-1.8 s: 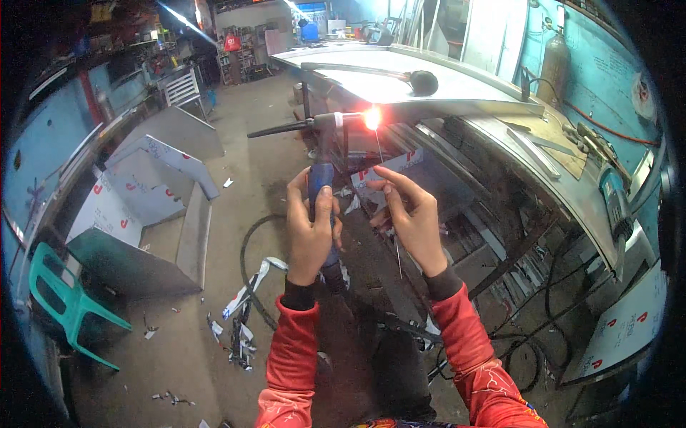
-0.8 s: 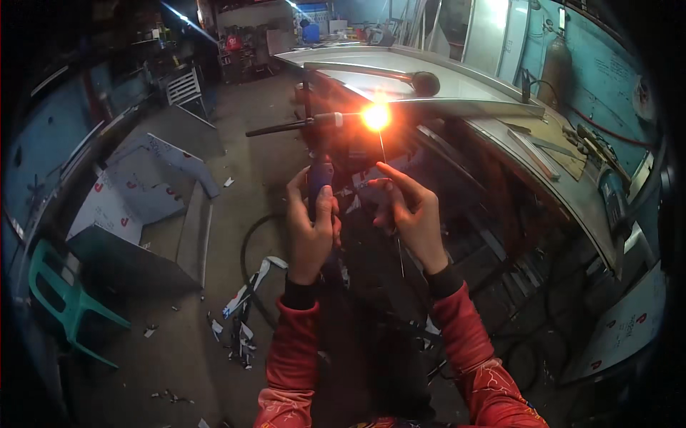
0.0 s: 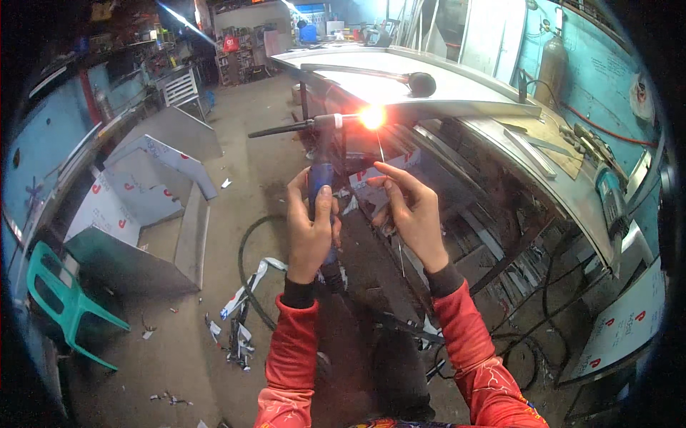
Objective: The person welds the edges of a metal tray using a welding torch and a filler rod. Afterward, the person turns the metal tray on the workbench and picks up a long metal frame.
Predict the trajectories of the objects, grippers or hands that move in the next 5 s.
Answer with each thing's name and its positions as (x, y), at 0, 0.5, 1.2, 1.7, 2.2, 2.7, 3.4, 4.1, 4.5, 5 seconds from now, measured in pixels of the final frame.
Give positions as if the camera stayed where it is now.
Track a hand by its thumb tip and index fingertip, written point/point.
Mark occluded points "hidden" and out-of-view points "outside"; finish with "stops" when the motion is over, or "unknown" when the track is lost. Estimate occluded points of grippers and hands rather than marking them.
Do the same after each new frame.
TIG welding torch with blue handle: (322, 166) (318, 172) (317, 169) (317, 170) (317, 170) hidden hidden (291, 180) (312, 174) hidden
thin filler rod: (391, 205) (389, 207) (387, 209) (386, 210) (384, 208) hidden hidden (387, 281) (387, 313) hidden
left hand: (326, 186)/(315, 172) (330, 204)/(313, 181) (323, 190)/(312, 171) (319, 189)/(316, 174) (319, 189)/(315, 174) (320, 191)/(312, 175) (318, 190)/(312, 175) (298, 193)/(289, 187) (312, 194)/(300, 174) (326, 193)/(313, 170)
right hand: (387, 183)/(376, 164) (387, 186)/(378, 166) (385, 193)/(374, 176) (380, 189)/(371, 171) (380, 185)/(371, 167) (382, 185)/(372, 167) (384, 182)/(374, 165) (382, 269)/(374, 264) (379, 297)/(372, 294) (384, 300)/(377, 294)

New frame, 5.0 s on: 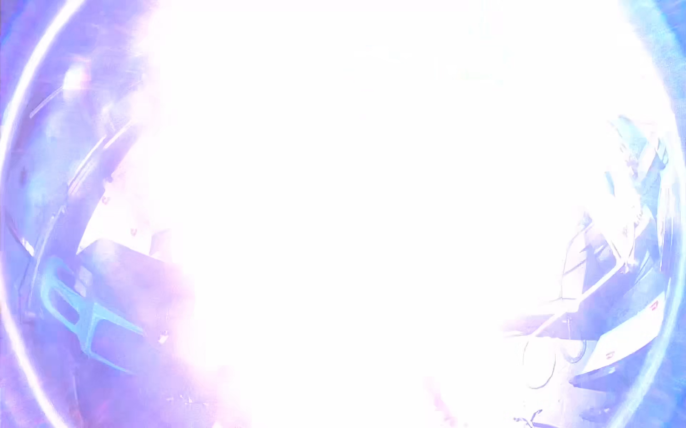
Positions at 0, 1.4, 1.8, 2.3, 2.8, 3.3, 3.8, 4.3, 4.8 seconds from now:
TIG welding torch with blue handle: hidden (319, 158) (315, 156) (303, 157) (292, 158) (249, 205) (270, 165) (319, 159) (308, 216)
left hand: (320, 193)/(308, 170) (323, 178)/(314, 158) (320, 176)/(312, 154) (326, 172)/(313, 150) (304, 175)/(289, 161) (253, 202)/(259, 208) (274, 178)/(268, 168) (316, 174)/(315, 155) (324, 183)/(318, 177)
right hand: (392, 297)/(385, 292) (430, 273)/(421, 269) (424, 276)/(416, 272) (426, 286)/(422, 272) (420, 275)/(414, 268) (492, 226)/(495, 199) (568, 127)/(562, 105) (558, 127)/(554, 111) (516, 96)/(518, 86)

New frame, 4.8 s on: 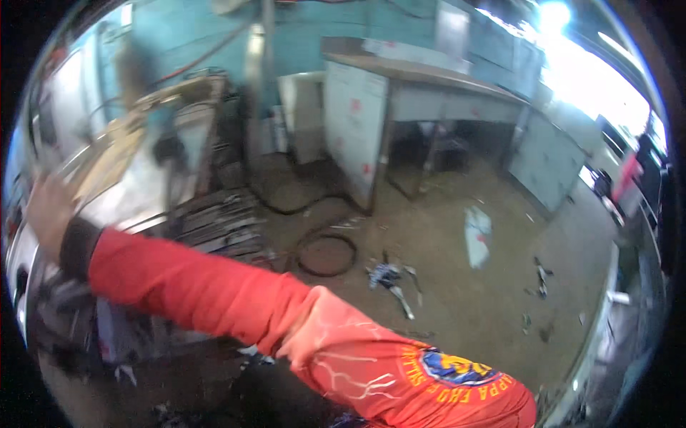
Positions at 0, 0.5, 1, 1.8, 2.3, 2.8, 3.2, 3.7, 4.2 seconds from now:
left hand: (99, 417)/(95, 416) (124, 403)/(113, 404) outside outside unknown
right hand: (47, 218)/(45, 205) (93, 256)/(92, 237) (230, 371)/(230, 368) (286, 416)/(262, 389) outside/(325, 426) unknown

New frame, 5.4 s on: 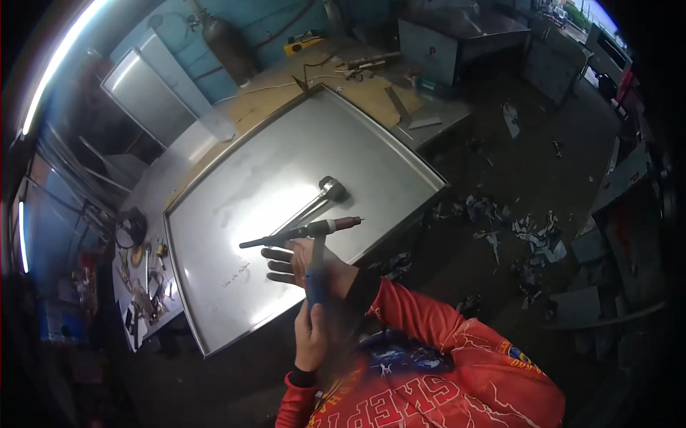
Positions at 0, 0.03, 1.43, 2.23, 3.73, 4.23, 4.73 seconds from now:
TIG welding torch with blue handle: (315, 277) (315, 276) (296, 274) (250, 387) (99, 303) (120, 283) (153, 283)
left hand: (316, 304)/(325, 304) (313, 303)/(325, 304) (302, 290)/(303, 295) (260, 403)/(261, 396) (99, 305)/(105, 301) (123, 289)/(126, 289) (153, 292)/(155, 288)
right hand: (293, 238)/(272, 244) (293, 236)/(272, 242) (433, 273)/(426, 274) (255, 359)/(253, 364) (228, 356)/(231, 351) (219, 339)/(224, 332) (194, 335)/(201, 330)

